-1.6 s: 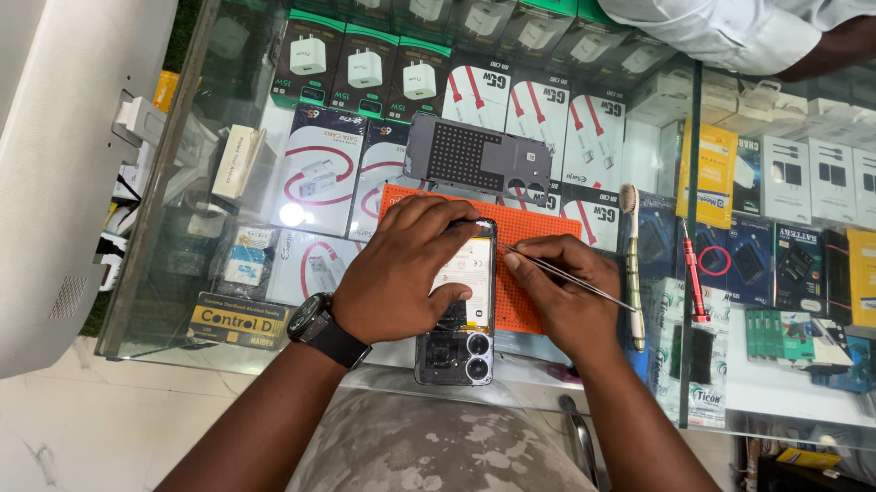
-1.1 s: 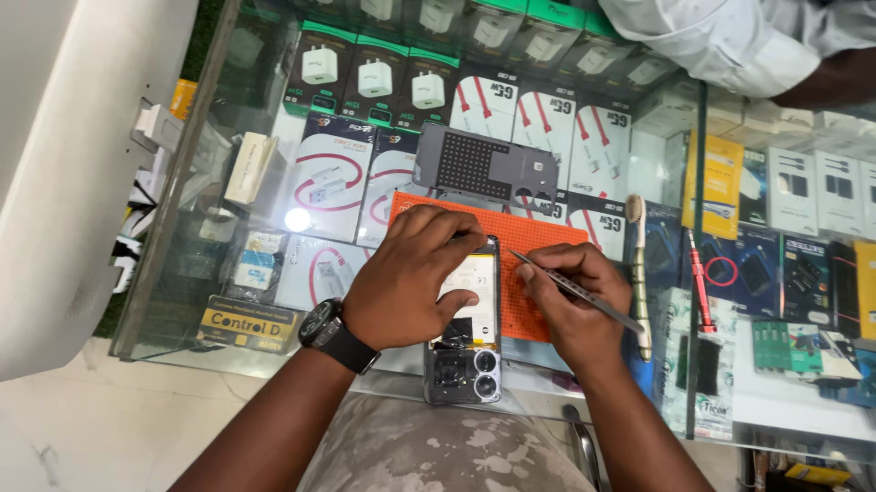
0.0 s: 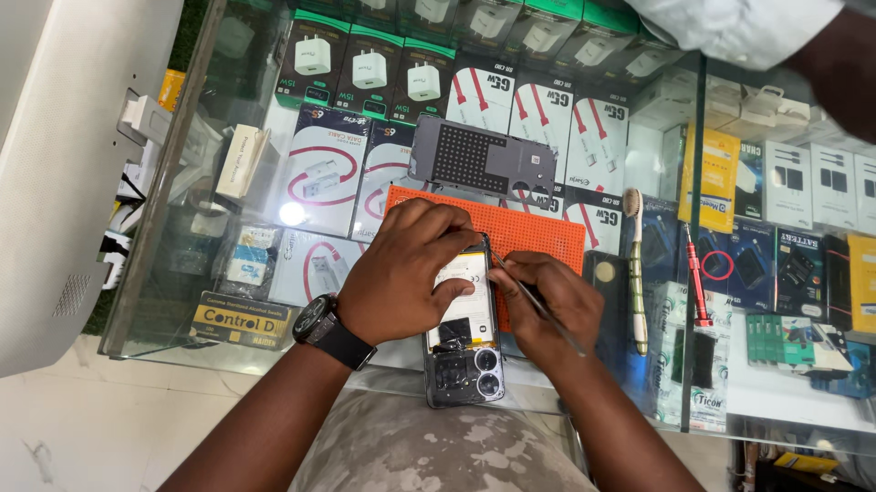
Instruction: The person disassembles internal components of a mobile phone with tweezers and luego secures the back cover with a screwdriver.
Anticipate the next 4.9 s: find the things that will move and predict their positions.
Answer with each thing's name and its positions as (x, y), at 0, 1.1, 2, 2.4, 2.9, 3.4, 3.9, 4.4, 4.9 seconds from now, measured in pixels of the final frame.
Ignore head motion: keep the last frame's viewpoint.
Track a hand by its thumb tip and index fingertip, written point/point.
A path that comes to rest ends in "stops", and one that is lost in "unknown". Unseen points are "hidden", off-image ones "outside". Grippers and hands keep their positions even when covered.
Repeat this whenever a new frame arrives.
metal tweezers: (539, 307) (534, 304) (547, 294) (556, 288) (555, 291) (555, 291) (555, 293) (550, 289) (548, 288)

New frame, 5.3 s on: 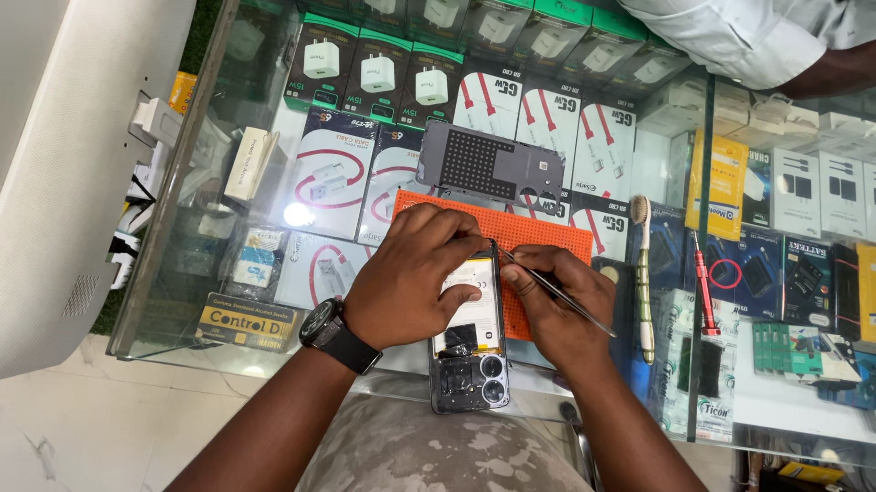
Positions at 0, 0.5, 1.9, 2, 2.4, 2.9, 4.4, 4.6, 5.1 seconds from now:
metal tweezers: (556, 291) (564, 297) (591, 293) (592, 292) (549, 313) (540, 307) stops
left hand: (473, 298)/(482, 248) (478, 287)/(483, 239) (508, 223)/(505, 226) (507, 219)/(505, 225) (507, 220)/(502, 225) (507, 217)/(501, 220) (488, 200)/(485, 203) (491, 202)/(484, 204) (483, 249)/(481, 245)
right hand: (504, 270)/(518, 262) (514, 269)/(527, 254) (546, 265)/(546, 257) (548, 263)/(547, 255) (500, 285)/(505, 269) stops

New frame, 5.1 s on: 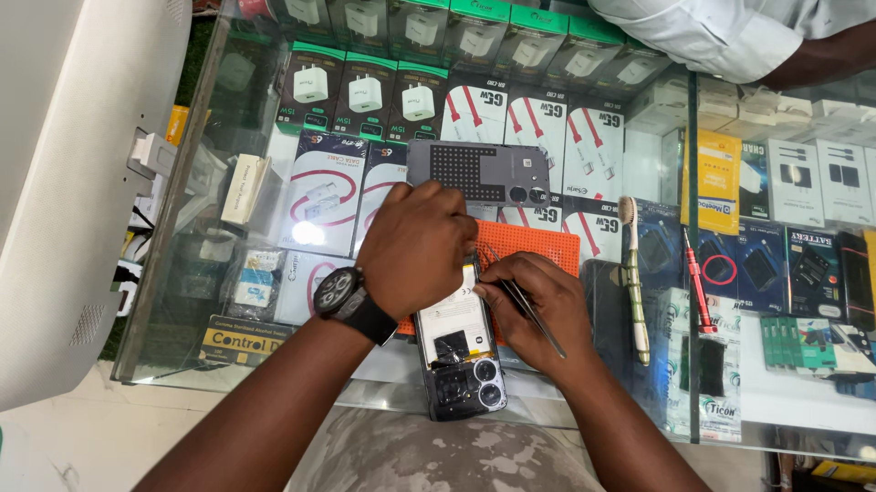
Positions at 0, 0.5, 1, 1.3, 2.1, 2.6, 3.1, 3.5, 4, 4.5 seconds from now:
metal tweezers: (524, 305) (549, 287) (537, 289) (532, 290) (526, 294) (532, 283) (540, 280) (542, 282) (526, 287) (518, 283)
left hand: (465, 252)/(463, 249) (455, 245)/(459, 247) (459, 245)/(461, 245) (459, 244)/(461, 243) (460, 244)/(461, 243) (460, 244)/(464, 243) (458, 247)/(470, 248) (455, 246)/(466, 249) (457, 240)/(461, 242) (450, 237)/(452, 236)
right hand: (479, 287)/(488, 278) (516, 271)/(514, 261) (498, 275)/(502, 260) (498, 276)/(501, 261) (496, 277)/(497, 265) (498, 274)/(501, 264) (503, 273)/(506, 263) (507, 275)/(508, 263) (491, 279)/(486, 265) (482, 280)/(482, 265)

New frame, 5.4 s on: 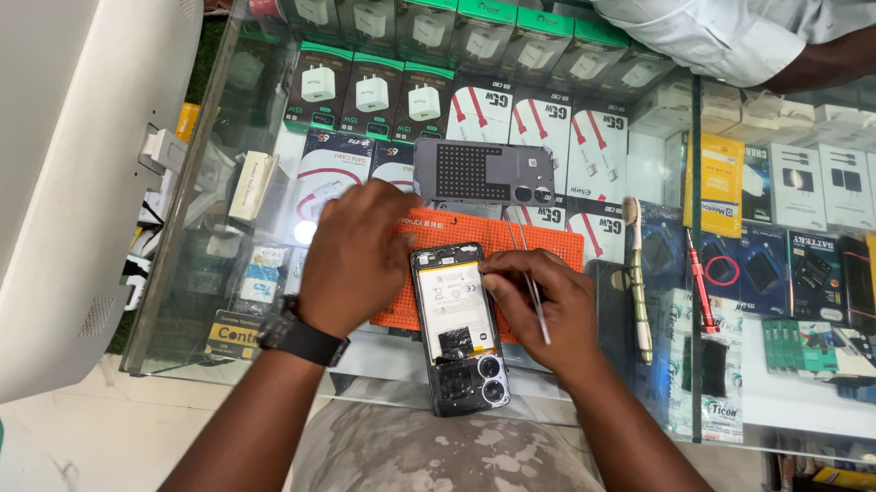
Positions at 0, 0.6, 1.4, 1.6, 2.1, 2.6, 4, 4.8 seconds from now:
metal tweezers: (532, 284) (540, 283) (537, 283) (536, 283) (536, 281) (545, 261) (542, 280) (534, 282)
left hand: (413, 238)/(417, 215) (462, 268)/(461, 244) stops
right hand: (494, 278)/(494, 263) (515, 274)/(520, 258) (508, 277)/(511, 262) (507, 276)/(511, 261) (506, 275)/(508, 259) (516, 261)/(514, 249) (520, 282)/(514, 268) (507, 276)/(507, 261)

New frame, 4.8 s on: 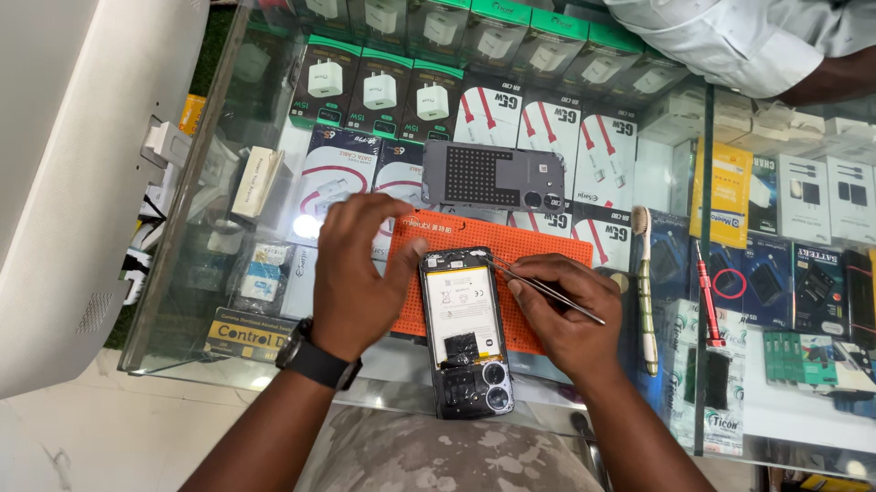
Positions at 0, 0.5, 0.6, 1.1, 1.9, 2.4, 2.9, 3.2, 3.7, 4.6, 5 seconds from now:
opened phone with exposed battery: (465, 332) (466, 332) (466, 331) (465, 329) (466, 330) (467, 330) (467, 330) (462, 325) (462, 325) (459, 322) (430, 298)
metal tweezers: (545, 290) (536, 298) (534, 303) (575, 283) (556, 298) (550, 297) (565, 287) (588, 263) (583, 262) (582, 267) (579, 272)
left hand: (426, 243)/(409, 220) (442, 286)/(437, 247) (441, 286)/(438, 247) (441, 284)/(438, 245) (439, 279)/(438, 245) (439, 280)/(438, 246) (439, 276)/(437, 244) (392, 233)/(404, 212) (225, 278)/(232, 248) (526, 419)/(507, 357) (459, 399)/(433, 382)
right hand: (517, 283)/(518, 267) (511, 286)/(511, 274) (512, 288)/(509, 276) (544, 272)/(549, 263) (527, 282)/(528, 275) (528, 284)/(526, 276) (534, 270)/(537, 267) (571, 246)/(563, 235) (567, 242)/(554, 234) (560, 243)/(550, 233) (556, 253)/(546, 244)

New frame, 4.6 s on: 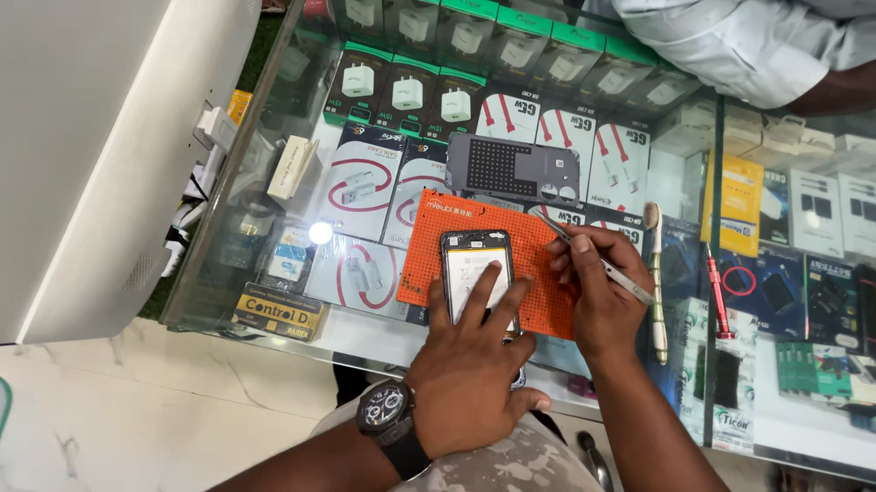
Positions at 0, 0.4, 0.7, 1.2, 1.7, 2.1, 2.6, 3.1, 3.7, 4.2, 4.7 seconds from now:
opened phone with exposed battery: (480, 312) (454, 287) (451, 277) (454, 278) (450, 272) stops
metal tweezers: (600, 262) (597, 268) (583, 281) (591, 309) (588, 326) (578, 317) (576, 304) (588, 310) (595, 313) (596, 369) (699, 328)
left hand: (543, 402)/(525, 346) (479, 380)/(454, 365) (481, 327)/(475, 295) (485, 315)/(504, 250) (481, 312)/(505, 251) (483, 313)/(505, 251) (482, 313)/(505, 250) (481, 311)/(505, 248) (483, 312)/(506, 249) (494, 347)/(495, 348) (438, 365)/(426, 331)
right hand: (580, 240)/(570, 231) (576, 249)/(566, 241) (556, 263)/(557, 259) (558, 293)/(564, 289) (558, 307)/(568, 308) (552, 296)/(561, 293) (552, 283)/(558, 283) (558, 284)/(563, 283) (561, 288)/(569, 290) (565, 357)/(560, 360) (687, 338)/(686, 291)

